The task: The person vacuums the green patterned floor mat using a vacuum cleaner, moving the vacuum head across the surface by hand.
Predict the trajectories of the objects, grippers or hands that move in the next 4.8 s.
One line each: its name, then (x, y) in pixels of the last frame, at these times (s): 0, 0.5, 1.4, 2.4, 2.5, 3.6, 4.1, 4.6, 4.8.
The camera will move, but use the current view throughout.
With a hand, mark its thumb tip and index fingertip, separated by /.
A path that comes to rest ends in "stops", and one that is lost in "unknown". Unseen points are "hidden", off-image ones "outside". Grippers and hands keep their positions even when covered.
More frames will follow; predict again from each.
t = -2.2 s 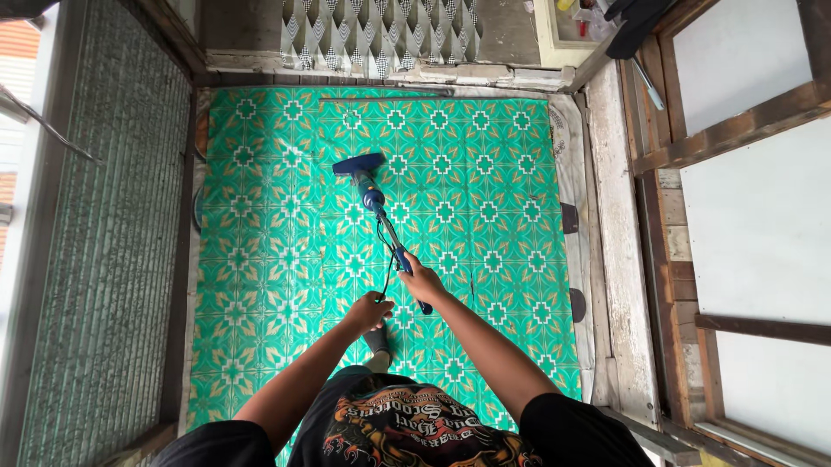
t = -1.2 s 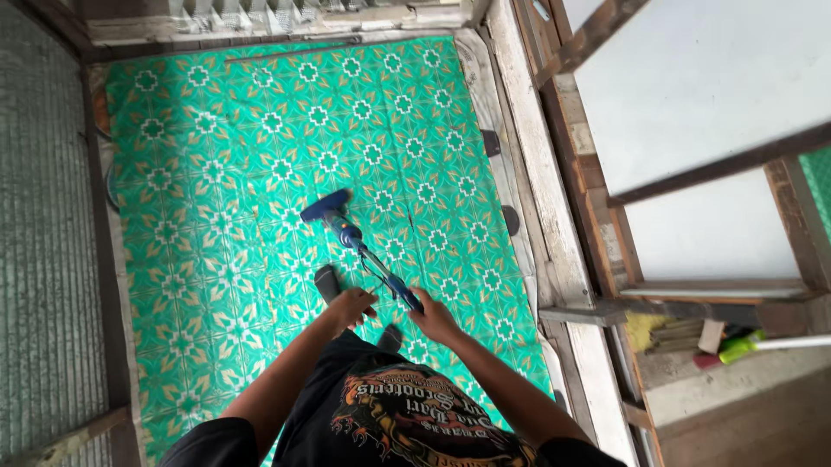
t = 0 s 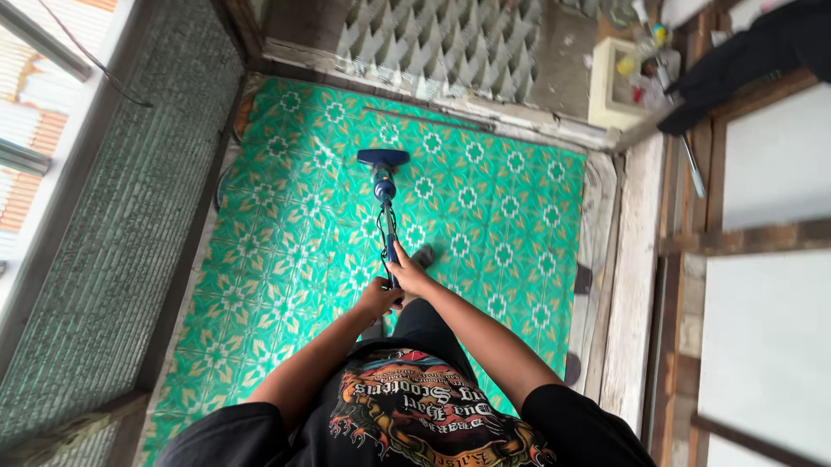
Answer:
blue stick vacuum cleaner: (384, 192) (395, 135) (362, 219) (354, 395) (352, 404) (315, 366) (302, 283) (295, 201) (296, 170)
black power cord: (383, 259) (387, 241) (328, 339) outside outside outside (316, 402) (299, 336) (304, 300)
left hand: (402, 292)/(394, 290) (395, 209)/(391, 214) (349, 286)/(340, 293) outside outside (333, 442)/(330, 453) (322, 357)/(315, 366) (301, 276)/(294, 285) (298, 243)/(292, 251)
right hand: (381, 260)/(391, 231) (434, 186)/(437, 185) (429, 283)/(429, 279) (433, 416)/(432, 408) (426, 428)/(425, 420) (434, 404)/(433, 400) (407, 308)/(408, 307) (370, 225)/(371, 228) (360, 205)/(363, 208)

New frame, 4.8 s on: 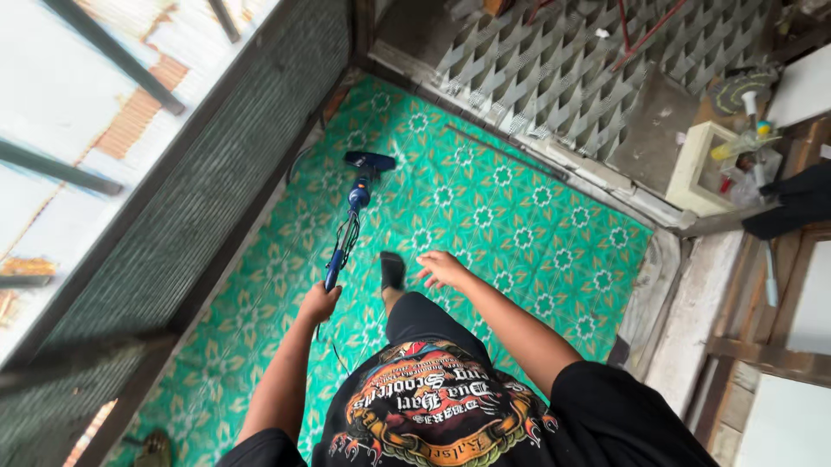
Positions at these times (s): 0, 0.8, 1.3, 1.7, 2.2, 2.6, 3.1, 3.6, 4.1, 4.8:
blue stick vacuum cleaner: (358, 198) (349, 152) (334, 232) (315, 302) (294, 349) (300, 356) (321, 308) (348, 224) (372, 166) (405, 184)
black power cord: (332, 348) (321, 294) (290, 370) (262, 447) outside outside (275, 436) (302, 343) (341, 278) (375, 265)
left hand: (341, 282)/(331, 285) (341, 227)/(329, 233) (319, 311)/(307, 320) (292, 397)/(281, 402) (266, 460)/(255, 466) (271, 460)/(260, 465) (308, 386)/(293, 388) (334, 300)/(323, 306) (365, 234)/(355, 247) (393, 228)/(385, 234)
right hand: (419, 258)/(419, 258) (425, 255)/(424, 253) (420, 311)/(419, 307) (403, 381)/(402, 371) outside/(371, 457) outside (403, 401)/(402, 391) (427, 327)/(425, 321) (460, 248)/(458, 243) (510, 281)/(506, 278)

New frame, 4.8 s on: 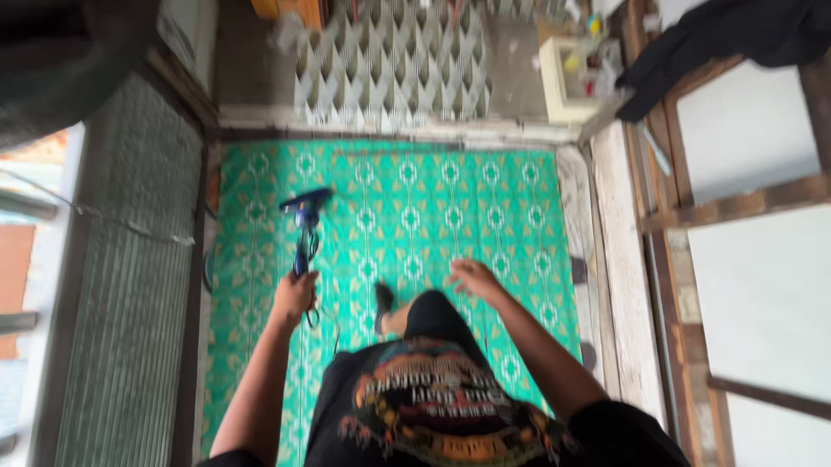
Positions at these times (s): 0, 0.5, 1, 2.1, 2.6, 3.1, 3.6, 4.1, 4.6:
blue stick vacuum cleaner: (306, 223) (383, 258) (487, 213) (458, 191) (459, 186) (455, 181) (465, 200) (465, 226) (457, 294)
black power cord: (316, 315) (370, 344) (456, 314) (463, 203) (463, 197) (458, 232) (453, 269) (447, 308) (466, 324)
left hand: (315, 271)/(312, 280) (383, 271)/(383, 284) (444, 247)/(448, 258) (460, 211)/(464, 222) (458, 207)/(462, 218) (453, 194)/(459, 204) (475, 203)/(485, 217) (504, 269)/(499, 280) (504, 371)/(494, 378)
right hand: (453, 264)/(450, 261) (484, 281)/(480, 275) (547, 231)/(539, 220) unknown

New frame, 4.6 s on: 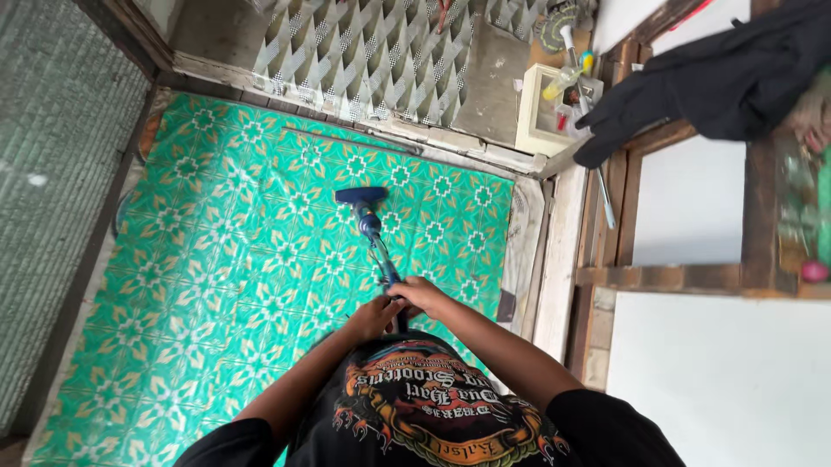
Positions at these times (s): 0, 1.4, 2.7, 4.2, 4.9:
blue stick vacuum cleaner: (370, 227) outside (412, 316) (422, 319) outside
black power cord: (374, 257) outside (368, 392) (371, 376) outside
left hand: (399, 304)/(392, 313) outside (328, 419)/(328, 411) (342, 380)/(337, 374) outside
right hand: (391, 290)/(394, 295) outside (409, 393)/(421, 373) (422, 397)/(434, 380) outside

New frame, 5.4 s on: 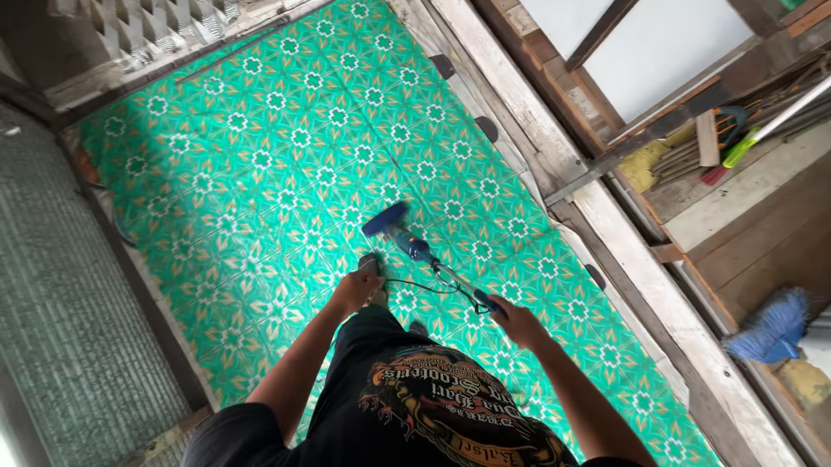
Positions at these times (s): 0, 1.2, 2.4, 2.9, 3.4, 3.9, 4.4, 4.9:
blue stick vacuum cleaner: (418, 250) (252, 115) (221, 96) (288, 164) (350, 230) (373, 235) (297, 166) (255, 114)
black power cord: (413, 284) (263, 187) (239, 153) (297, 219) (362, 272) (370, 274) (312, 206) (277, 162)
left hand: (380, 281)/(374, 291) (254, 211)/(255, 211) (221, 180)/(228, 185) (269, 235)/(276, 239) (333, 288)/(343, 278) (336, 282)/(341, 281) (294, 214)/(298, 215) (259, 179)/(266, 179)
right hand: (492, 317)/(489, 300) (327, 149)/(325, 135) (278, 131)/(280, 119) (344, 210)/(345, 195) (422, 274)/(419, 255) (438, 272)/(437, 256) (350, 204)/(352, 190) (313, 157)/(315, 145)

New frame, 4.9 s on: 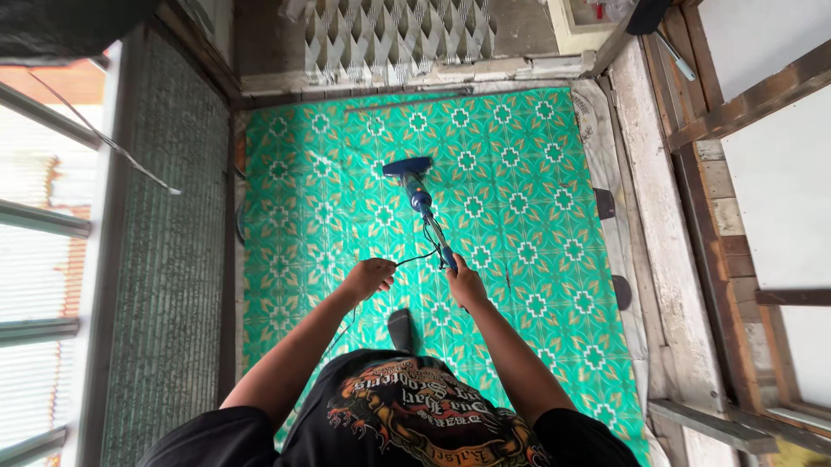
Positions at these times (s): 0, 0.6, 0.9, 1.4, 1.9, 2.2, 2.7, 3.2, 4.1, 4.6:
blue stick vacuum cleaner: (421, 202) (421, 225) (412, 171) (392, 110) (432, 163) (424, 162) (448, 200) (474, 271) (482, 300) (473, 219)
black power cord: (414, 258) (416, 272) (418, 228) (407, 155) (422, 171) (418, 203) (432, 255) (468, 328) (465, 348) (461, 271)
left hand: (390, 268)/(395, 267) (383, 264)/(393, 271) (388, 230)/(396, 237) (379, 163)/(392, 169) (396, 165)/(408, 175) (393, 211)/(404, 216) (395, 269)/(403, 273) (427, 324)/(437, 332) (429, 349)/(438, 357) (433, 288)/(441, 291)
right hand: (448, 270)/(455, 254) (473, 300)/(478, 280) (459, 233)/(464, 216) (448, 154)/(446, 141) (494, 200)/(492, 186) (473, 211)/(478, 196) (487, 261)/(493, 246) (513, 364)/(522, 336) (506, 374)/(509, 350) (502, 287)/(506, 265)

